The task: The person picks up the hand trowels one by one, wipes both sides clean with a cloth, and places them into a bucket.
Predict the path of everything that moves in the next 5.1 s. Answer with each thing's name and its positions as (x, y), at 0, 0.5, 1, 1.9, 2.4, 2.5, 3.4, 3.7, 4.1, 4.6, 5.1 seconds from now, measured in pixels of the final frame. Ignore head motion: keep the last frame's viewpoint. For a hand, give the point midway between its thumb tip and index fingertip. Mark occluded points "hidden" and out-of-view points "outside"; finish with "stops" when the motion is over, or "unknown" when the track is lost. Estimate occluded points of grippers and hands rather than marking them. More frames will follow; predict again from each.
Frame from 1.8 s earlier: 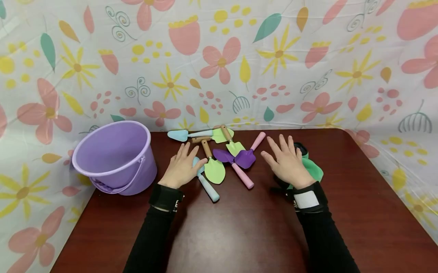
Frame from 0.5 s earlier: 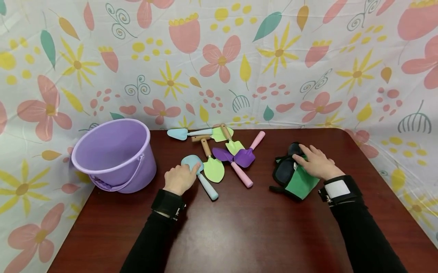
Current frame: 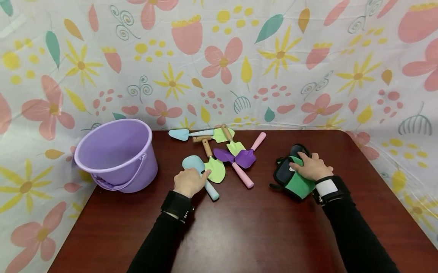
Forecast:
light blue trowel with wide rounded blade: (200, 173) (200, 173) (200, 173) (195, 158) (209, 136) (213, 134) (223, 140) (224, 142) (225, 143) (224, 142) (230, 141)
green and black cloth: (296, 174) (293, 174) (293, 176) (290, 176) (279, 143) (276, 139) (247, 137) (242, 140) (244, 140) (248, 138) (257, 134)
left hand: (210, 179) (215, 183) (210, 183) (201, 171) (211, 146) (213, 144) (223, 149) (227, 147) stops
right hand: (301, 158) (299, 159) (297, 163) (293, 162) (287, 134) (284, 130) (257, 127) (252, 130) (254, 130) (260, 128) (270, 125)

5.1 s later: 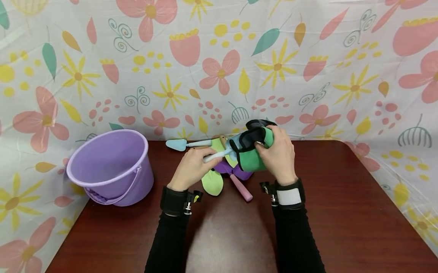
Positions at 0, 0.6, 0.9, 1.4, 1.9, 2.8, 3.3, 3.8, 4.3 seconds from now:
light blue trowel with wide rounded blade: (227, 152) (225, 148) (225, 150) (221, 159) (221, 157) (229, 153) (226, 150) (218, 148) (221, 147)
green and black cloth: (253, 147) (259, 146) (252, 147) (238, 153) (241, 151) (262, 145) (254, 146) (236, 158) (241, 155)
right hand: (268, 135) (271, 134) (261, 136) (246, 143) (249, 140) (274, 132) (267, 131) (243, 146) (247, 144)

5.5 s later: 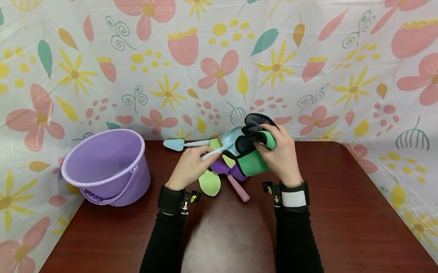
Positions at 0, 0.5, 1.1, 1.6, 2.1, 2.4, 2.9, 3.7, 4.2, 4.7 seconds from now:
light blue trowel with wide rounded blade: (225, 146) (222, 151) (219, 157) (225, 154) (228, 150) (218, 145) (230, 146) (231, 146) (228, 146) (226, 145)
green and black cloth: (255, 146) (245, 150) (239, 152) (251, 147) (273, 143) (274, 143) (257, 149) (253, 150) (259, 147) (266, 143)
right hand: (264, 135) (252, 138) (247, 139) (264, 134) (289, 128) (291, 131) (268, 135) (262, 136) (267, 130) (277, 127)

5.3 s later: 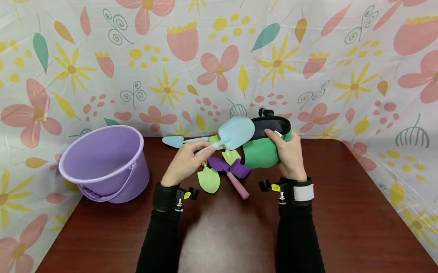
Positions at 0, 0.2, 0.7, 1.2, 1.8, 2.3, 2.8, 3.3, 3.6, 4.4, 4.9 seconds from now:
light blue trowel with wide rounded blade: (224, 140) (228, 141) (235, 148) (235, 148) (233, 147) (229, 147) (228, 145) (228, 145) (227, 145) (225, 145) (220, 141)
green and black cloth: (266, 141) (260, 144) (250, 149) (255, 146) (258, 144) (262, 142) (267, 139) (272, 138) (274, 138) (277, 137) (283, 137)
left hand: (221, 151) (224, 152) (231, 157) (229, 158) (227, 157) (225, 156) (224, 156) (223, 155) (223, 155) (222, 154) (217, 153)
right hand: (274, 126) (267, 130) (264, 133) (267, 128) (269, 125) (272, 124) (278, 123) (284, 122) (286, 122) (290, 124) (297, 123)

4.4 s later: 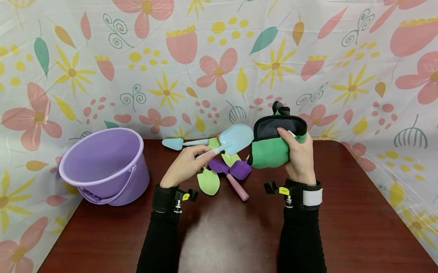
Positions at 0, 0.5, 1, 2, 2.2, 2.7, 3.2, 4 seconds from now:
light blue trowel with wide rounded blade: (224, 146) (219, 142) (195, 135) (118, 130) (108, 137) (106, 154) (114, 167) (113, 170)
green and black cloth: (276, 139) (282, 139) (273, 144) (307, 158) (306, 163) (303, 172) (296, 181) (289, 186)
left hand: (221, 156) (217, 154) (194, 145) (112, 139) (102, 145) (102, 160) (111, 171) (112, 177)
right hand: (288, 125) (296, 124) (283, 126) (315, 142) (314, 148) (310, 157) (302, 165) (295, 170)

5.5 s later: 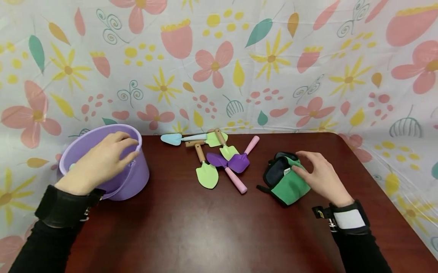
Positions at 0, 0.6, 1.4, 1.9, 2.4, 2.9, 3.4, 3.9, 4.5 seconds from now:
green and black cloth: (286, 179) (286, 179) (282, 180) (281, 180) (283, 180) (293, 172) (274, 150) (256, 141) (245, 144)
wide green trowel with wooden handle: (205, 168) (205, 168) (205, 168) (205, 169) (200, 174) (197, 175) (212, 158) (221, 143) (225, 146)
left hand: (146, 151) (185, 157) (209, 155) (204, 162) (194, 175) (191, 178) (211, 166) (218, 153) (226, 154)
right hand: (302, 162) (295, 163) (285, 167) (286, 167) (288, 167) (299, 159) (283, 137) (268, 129) (257, 132)

